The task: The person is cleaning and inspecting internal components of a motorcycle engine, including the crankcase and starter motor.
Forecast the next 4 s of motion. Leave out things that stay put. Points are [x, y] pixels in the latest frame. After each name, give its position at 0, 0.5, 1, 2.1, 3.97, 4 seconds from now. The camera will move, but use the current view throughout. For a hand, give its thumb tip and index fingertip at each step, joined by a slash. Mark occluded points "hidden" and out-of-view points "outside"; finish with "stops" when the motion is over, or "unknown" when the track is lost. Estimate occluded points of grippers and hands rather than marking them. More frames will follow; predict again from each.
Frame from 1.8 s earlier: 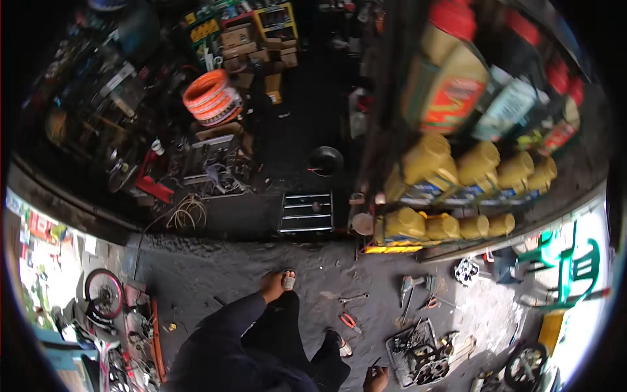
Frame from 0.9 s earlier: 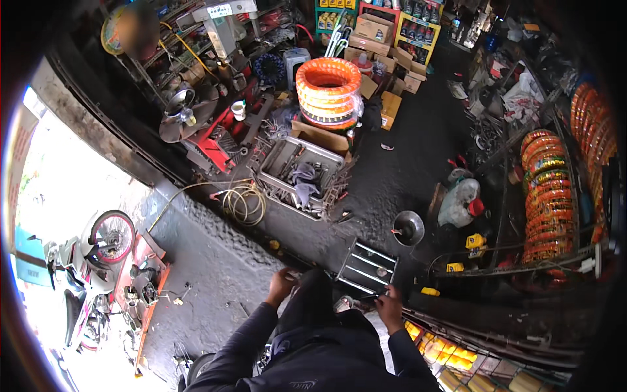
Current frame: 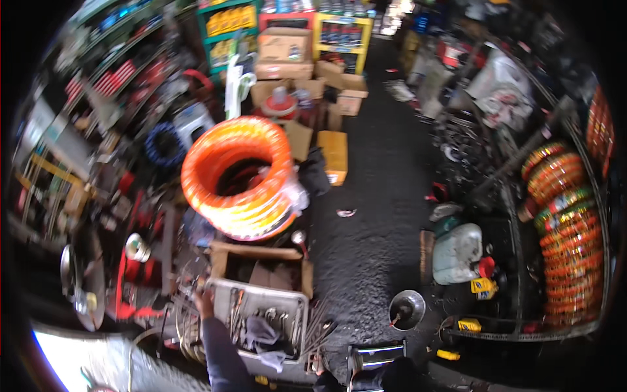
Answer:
short black hose piece: hidden hidden [460, 163] hidden [504, 131] [509, 132]
large dark scissors: [199, 284] [327, 248] [475, 184] hidden [571, 172] [576, 170]
left hand: [203, 291]/[193, 283] [275, 242]/[275, 239] [464, 181]/[461, 184] [404, 154]/[404, 157] [503, 130]/[505, 133] [504, 128]/[507, 131]
right hand: [466, 380]/[474, 378] [457, 287]/[459, 284] [472, 198]/[470, 198] [508, 196]/[508, 200] [561, 172]/[568, 177] [567, 169]/[574, 175]

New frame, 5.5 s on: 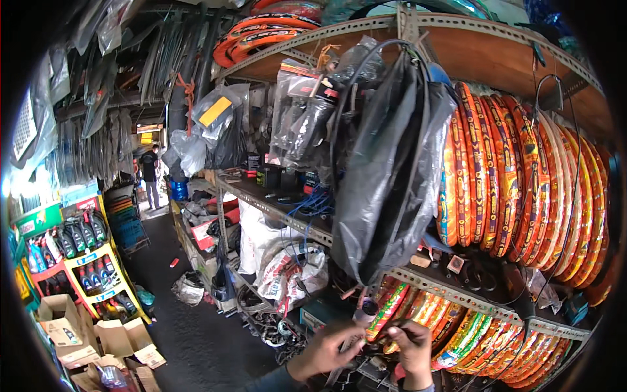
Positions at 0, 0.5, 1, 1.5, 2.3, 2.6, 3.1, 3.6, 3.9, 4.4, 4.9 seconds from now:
long black rubber hose: [338, 122] [344, 144] [324, 204] [320, 229] [276, 212] [276, 210] [276, 206] [281, 193] [284, 185] [293, 181] [289, 185]
short black hose piece: [377, 340] [361, 337] [351, 341] [303, 318] [262, 275] [263, 269] [262, 264] [253, 252] [250, 240] [255, 234] [259, 234]
left hand: [359, 335]/[360, 328] [324, 195]/[335, 200] [285, 280]/[302, 292] [290, 305]/[307, 300] [242, 282]/[274, 274] [243, 273]/[272, 265] [244, 270]/[267, 266] [242, 261]/[262, 259] [238, 252]/[254, 252] [241, 247]/[259, 245] [247, 247]/[267, 243]
right hand: [391, 329]/[389, 329] [375, 335]/[375, 335] [332, 355]/[348, 346] [334, 336]/[331, 324] [277, 287]/[281, 282] [279, 288]/[282, 276] [278, 272]/[282, 269] [259, 248]/[263, 239] [261, 244]/[262, 232] [265, 231]/[271, 227] [270, 236]/[273, 228]

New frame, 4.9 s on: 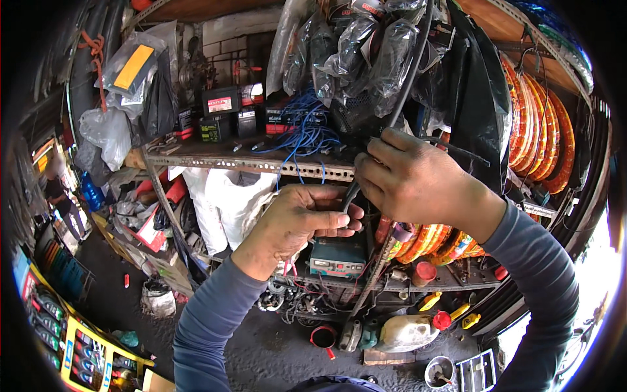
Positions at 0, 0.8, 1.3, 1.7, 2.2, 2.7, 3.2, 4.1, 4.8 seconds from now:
long black rubber hose: [393, 120] [400, 111] [364, 158] [368, 144] [362, 146] [372, 142] [363, 109] [365, 50] [368, 54]
short black hose piece: [353, 194] [351, 181] [347, 170] [351, 155] [353, 157] [376, 139] [365, 107] [365, 46] [367, 51]
left hand: [348, 218]/[358, 201] [342, 210]/[347, 196] [332, 203]/[337, 189] [325, 199]/[330, 184] [339, 196]/[344, 185] [370, 135]/[377, 147] [378, 117]/[378, 131] [341, 69]/[342, 75] [342, 76]/[338, 81]
right hand: [383, 189]/[384, 178] [375, 170]/[374, 166] [379, 153]/[381, 149] [390, 128]/[393, 131] [381, 136]/[384, 135] [389, 132]/[392, 129] [387, 121]/[387, 116] [408, 47]/[404, 41] [409, 50]/[399, 40]

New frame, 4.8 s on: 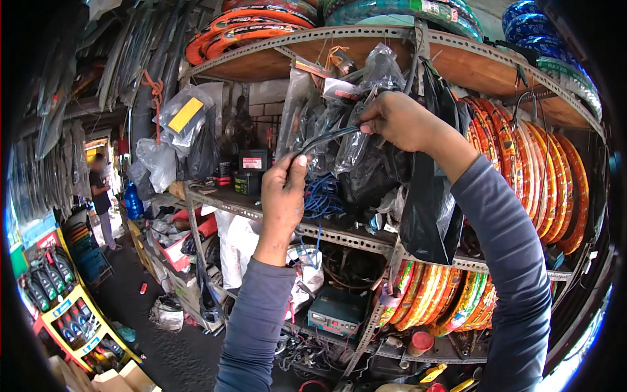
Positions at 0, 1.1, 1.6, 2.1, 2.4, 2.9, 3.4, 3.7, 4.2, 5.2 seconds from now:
long black rubber hose: [328, 137] [329, 209] [329, 209] [329, 209] [341, 167] [358, 102] [311, 106] [310, 106] [316, 82] [318, 79]
short black hose piece: [328, 134] [364, 127] hidden hidden hidden hidden hidden hidden hidden hidden
large dark scissors: hidden hidden hidden hidden hidden hidden hidden [485, 244] [371, 215] [333, 109]
left hand: [303, 157]/[308, 160] [296, 188]/[295, 178] [289, 374]/[286, 372] [306, 177]/[301, 159] [390, 116]/[389, 116] [366, 112]/[359, 113] [340, 91]/[341, 101] [332, 92]/[334, 103] [324, 79]/[326, 89] [323, 75]/[312, 85]

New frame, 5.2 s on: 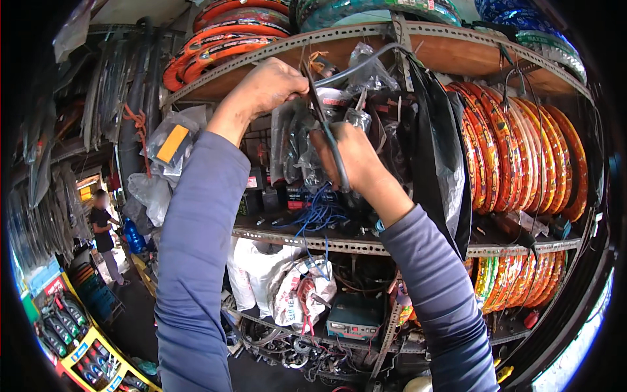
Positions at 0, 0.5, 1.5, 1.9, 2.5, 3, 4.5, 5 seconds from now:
long black rubber hose: [302, 89] hidden hidden hidden hidden hidden [567, 319] [569, 318]
large dark scissors: [322, 120] [366, 372] hidden hidden hidden hidden hidden hidden
left hand: [307, 85]/[298, 98] [277, 301]/[278, 308] outside outside/[531, 390] unknown
right hand: [312, 140]/[320, 145] [374, 387]/[374, 377] unknown

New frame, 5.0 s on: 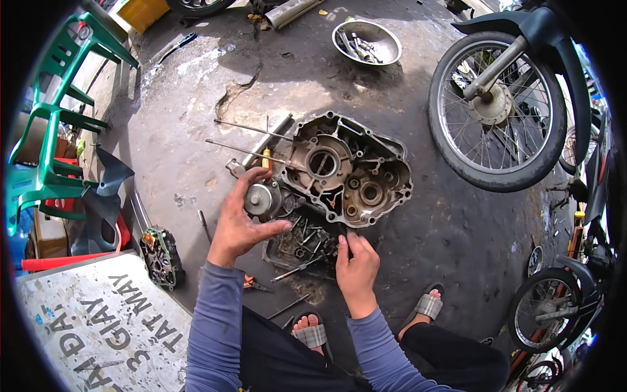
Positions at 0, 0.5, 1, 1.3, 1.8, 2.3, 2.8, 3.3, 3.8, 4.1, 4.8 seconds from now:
long black rubber hose: [344, 232] [341, 238] [314, 285] [329, 295] [353, 236] [339, 283] [349, 288] [403, 245] [354, 233] [323, 284] [382, 248]
engine crankcase half with starter motor: [343, 171] [345, 175] [348, 177] [350, 177] [354, 174] [352, 172] stops
left hand: [289, 219]/[267, 173] [277, 206]/[271, 190] [277, 208]/[272, 192] [279, 208]/[274, 192] [285, 203]/[276, 184] [282, 208]/[275, 193] stops
right hand: [345, 238]/[348, 234] [341, 237]/[341, 236] [350, 233]/[339, 236] [351, 234]/[341, 236] [350, 246]/[355, 243] [350, 234]/[350, 242] [352, 236]/[350, 238] [356, 239]/[361, 231] [351, 234]/[350, 242] [360, 228]/[354, 242] [391, 256]/[396, 247]

